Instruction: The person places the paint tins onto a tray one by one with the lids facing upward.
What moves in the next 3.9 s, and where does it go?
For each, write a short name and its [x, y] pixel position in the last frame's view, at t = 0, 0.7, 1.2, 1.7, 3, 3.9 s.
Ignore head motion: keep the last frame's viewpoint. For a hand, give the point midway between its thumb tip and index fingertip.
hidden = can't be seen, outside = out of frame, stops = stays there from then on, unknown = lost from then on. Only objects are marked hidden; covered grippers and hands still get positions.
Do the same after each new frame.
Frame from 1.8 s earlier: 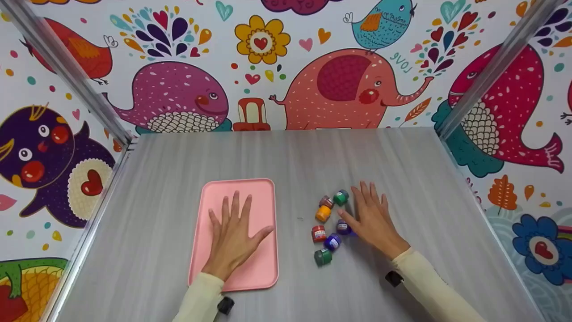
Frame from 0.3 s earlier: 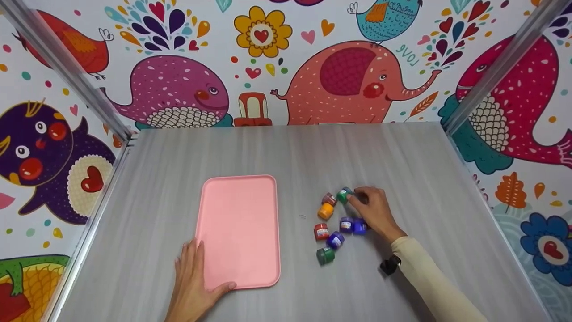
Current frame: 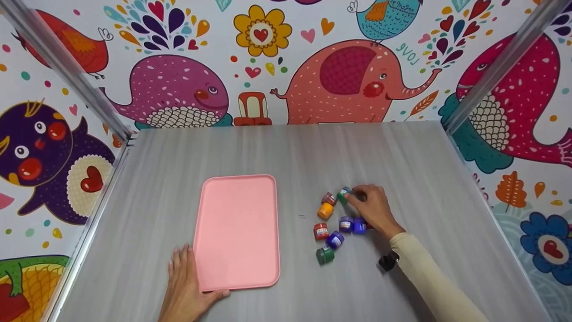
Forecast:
bright green paint tin: [344, 195] [345, 195] [346, 196] [348, 192] [298, 194] [264, 213]
right hand: [348, 198] [344, 201] [344, 202] [343, 199] [295, 201] [259, 220]

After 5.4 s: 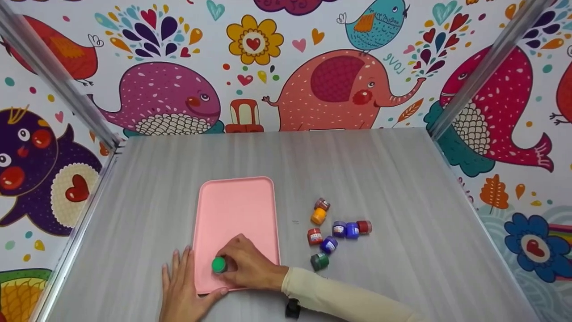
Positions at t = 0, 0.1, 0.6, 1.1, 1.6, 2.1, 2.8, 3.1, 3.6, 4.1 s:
right hand: [217, 273] [214, 274] [209, 273] [232, 269] [270, 250] [309, 229] [352, 225] [365, 228] [363, 232] [363, 232]

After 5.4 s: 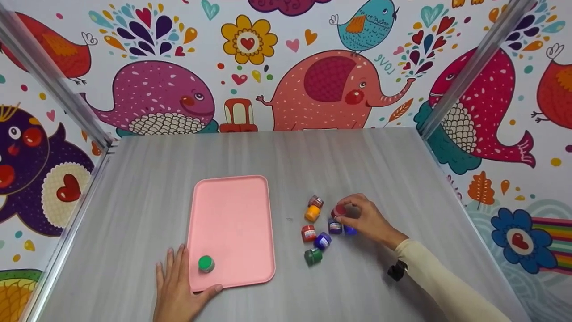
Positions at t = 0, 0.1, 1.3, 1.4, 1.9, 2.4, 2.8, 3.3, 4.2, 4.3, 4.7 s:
dark red paint tin: [340, 212] [335, 212] [292, 209] [285, 211] [263, 218] [242, 227] [225, 235] [217, 239] stops
right hand: [336, 218] [331, 217] [289, 216] [283, 219] [261, 226] [238, 237] [222, 245] [213, 249] [245, 233] [251, 234] [269, 230]

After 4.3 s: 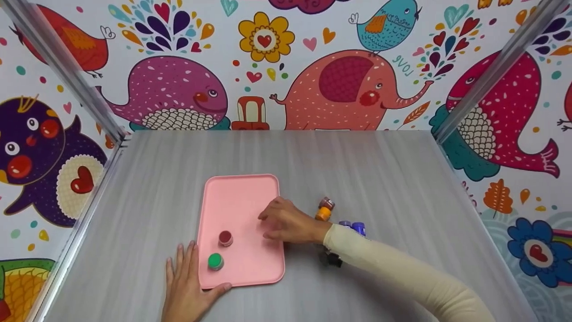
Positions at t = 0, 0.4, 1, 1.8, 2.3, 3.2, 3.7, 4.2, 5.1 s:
dark green paint tin: [325, 259] [325, 259] [325, 259] [326, 258] [326, 258] [310, 247] [294, 247] [274, 248] [243, 258]
right hand: [261, 234] [279, 230] [302, 252] [323, 265] [324, 265] [307, 254] [290, 254] [271, 256] [241, 265]

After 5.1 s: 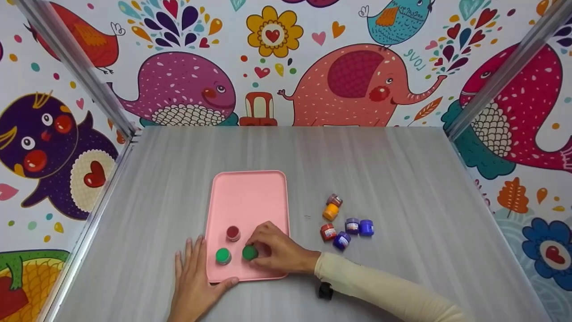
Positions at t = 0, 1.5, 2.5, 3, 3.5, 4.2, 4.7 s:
brown paint tin: [334, 200] [334, 200] [334, 200] [336, 199] [335, 199] [334, 194] [329, 189]
right hand: [248, 260] [281, 243] [329, 206] [331, 205] [330, 205] [332, 197] [325, 195]

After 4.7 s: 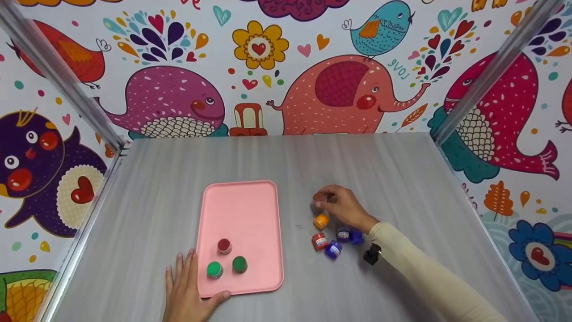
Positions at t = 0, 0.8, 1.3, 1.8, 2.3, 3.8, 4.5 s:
brown paint tin: [319, 199] [286, 209] [269, 214] [254, 219] [241, 225] [226, 229] [226, 229]
right hand: [315, 204] [282, 216] [265, 219] [251, 226] [238, 233] [245, 231] [289, 220]

